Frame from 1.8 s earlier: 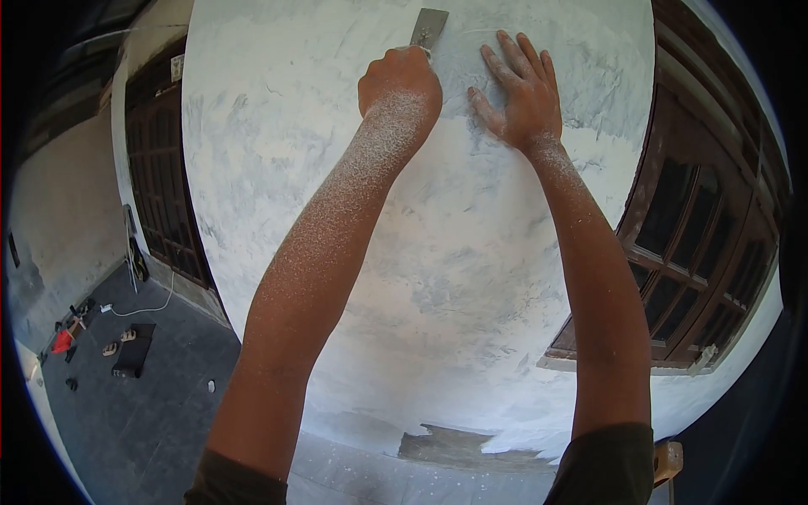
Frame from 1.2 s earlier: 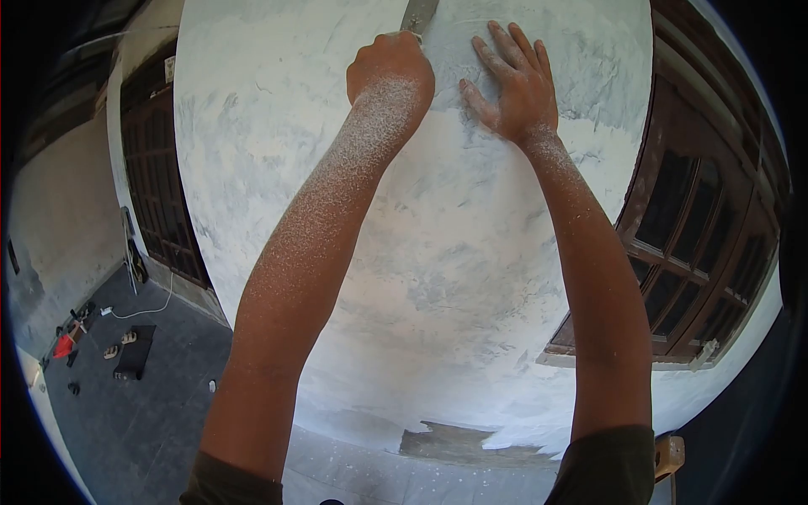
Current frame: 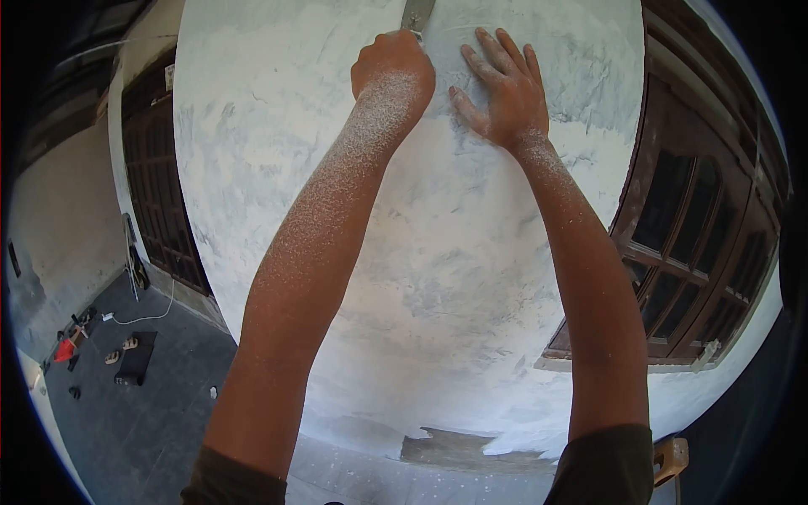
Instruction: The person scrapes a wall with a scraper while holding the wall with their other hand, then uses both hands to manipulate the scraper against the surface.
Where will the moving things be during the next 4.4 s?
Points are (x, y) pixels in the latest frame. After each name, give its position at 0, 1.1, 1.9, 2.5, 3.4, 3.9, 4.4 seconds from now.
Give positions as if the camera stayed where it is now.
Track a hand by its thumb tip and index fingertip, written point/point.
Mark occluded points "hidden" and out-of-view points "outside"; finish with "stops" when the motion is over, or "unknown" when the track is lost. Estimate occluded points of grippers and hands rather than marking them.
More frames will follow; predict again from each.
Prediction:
metal scraper with dark handle: (413, 28) (410, 29) (391, 40) (392, 47) (405, 22) (407, 13) (415, 5)
left hand: (420, 53)/(399, 52) (420, 55)/(397, 58) (391, 63)/(366, 61) (393, 66)/(367, 65) (405, 46)/(381, 42) (406, 37)/(387, 29) (414, 32)/(400, 24)

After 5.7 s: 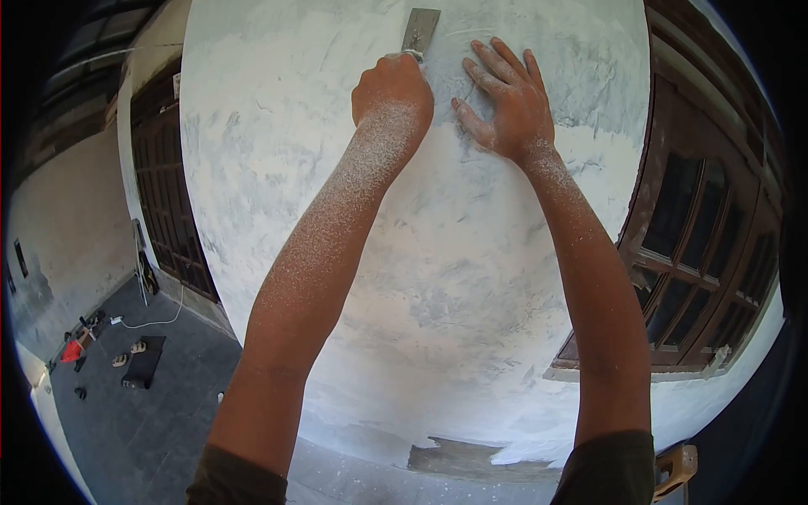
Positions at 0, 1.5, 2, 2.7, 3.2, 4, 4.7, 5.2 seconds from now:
metal scraper with dark handle: (414, 49) (409, 115) (415, 53) (412, 88) (414, 46) (406, 51) (408, 41) (408, 62)
left hand: (417, 76)/(397, 75) (416, 133)/(391, 142) (426, 74)/(397, 83) (420, 107)/(395, 118) (428, 71)/(400, 79) (420, 72)/(394, 82) (422, 61)/(394, 71) (420, 82)/(395, 87)

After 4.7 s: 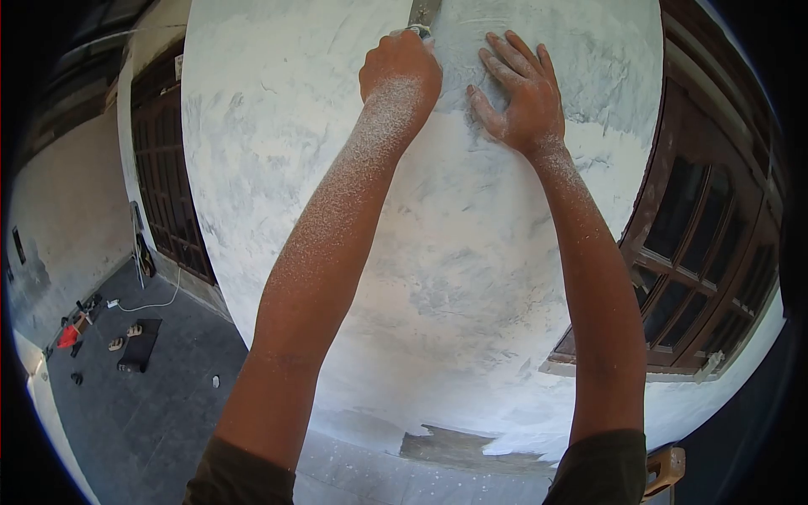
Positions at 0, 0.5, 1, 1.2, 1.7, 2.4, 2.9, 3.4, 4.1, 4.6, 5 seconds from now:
metal scraper with dark handle: (420, 27) (420, 48) (419, 32) (422, 55) (423, 68) (417, 105) (419, 93) (417, 72) (416, 98) (410, 148) (410, 151)
left hand: (435, 48)/(405, 56) (431, 68)/(405, 72) (431, 54)/(402, 58) (429, 78)/(404, 82) (427, 91)/(404, 97) (422, 129)/(397, 135) (425, 116)/(402, 128) (420, 104)/(401, 106) (420, 128)/(398, 135) (415, 169)/(392, 173) (419, 171)/(394, 182)

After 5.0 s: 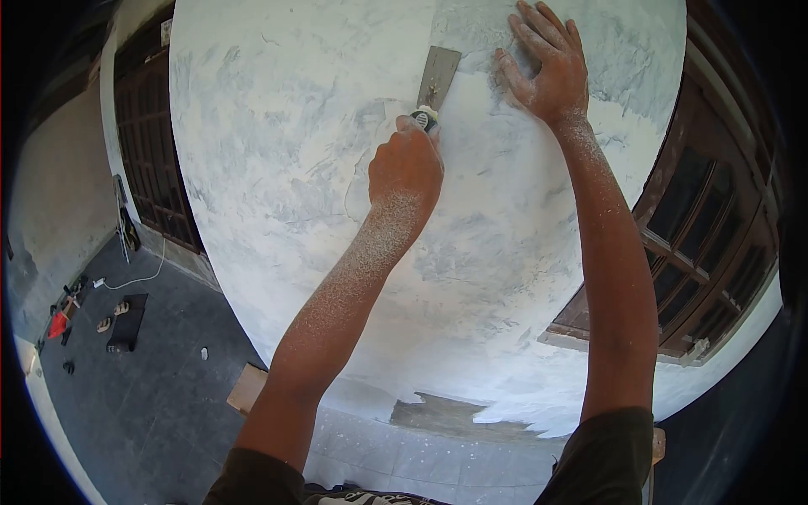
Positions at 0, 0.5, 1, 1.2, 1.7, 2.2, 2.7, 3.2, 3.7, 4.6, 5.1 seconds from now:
metal scraper with dark handle: (427, 110) (425, 130) (432, 110) (435, 90) (438, 116) (408, 124) stops
left hand: (436, 131)/(407, 141) (432, 149)/(407, 152) (429, 137)/(412, 136) (434, 128)/(417, 121) (388, 58)/(384, 20) (395, 73)/(405, 31) (395, 76)/(405, 33) (399, 66)/(406, 26) (403, 63)/(403, 13) (402, 60)/(402, 12) unknown
right hand: (506, 54)/(519, 19) (498, 61)/(516, 17) (437, 130)/(456, 117) (430, 90)/(426, 99) (436, 108)/(455, 83) (391, 136)/(416, 108) (395, 130)/(415, 108) (390, 134)/(414, 114) (392, 131)/(411, 108) stops

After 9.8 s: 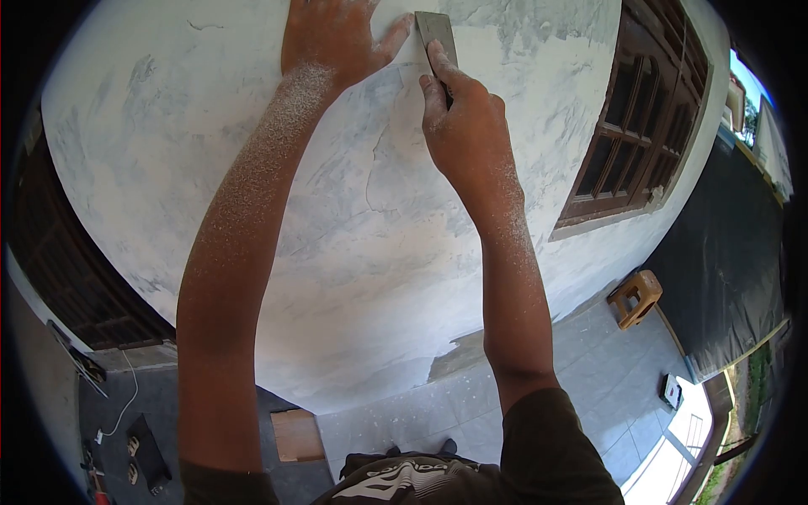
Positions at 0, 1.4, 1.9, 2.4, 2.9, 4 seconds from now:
metal scraper with dark handle: (443, 71) (445, 80) (443, 68) (443, 91) (443, 68) (443, 86)

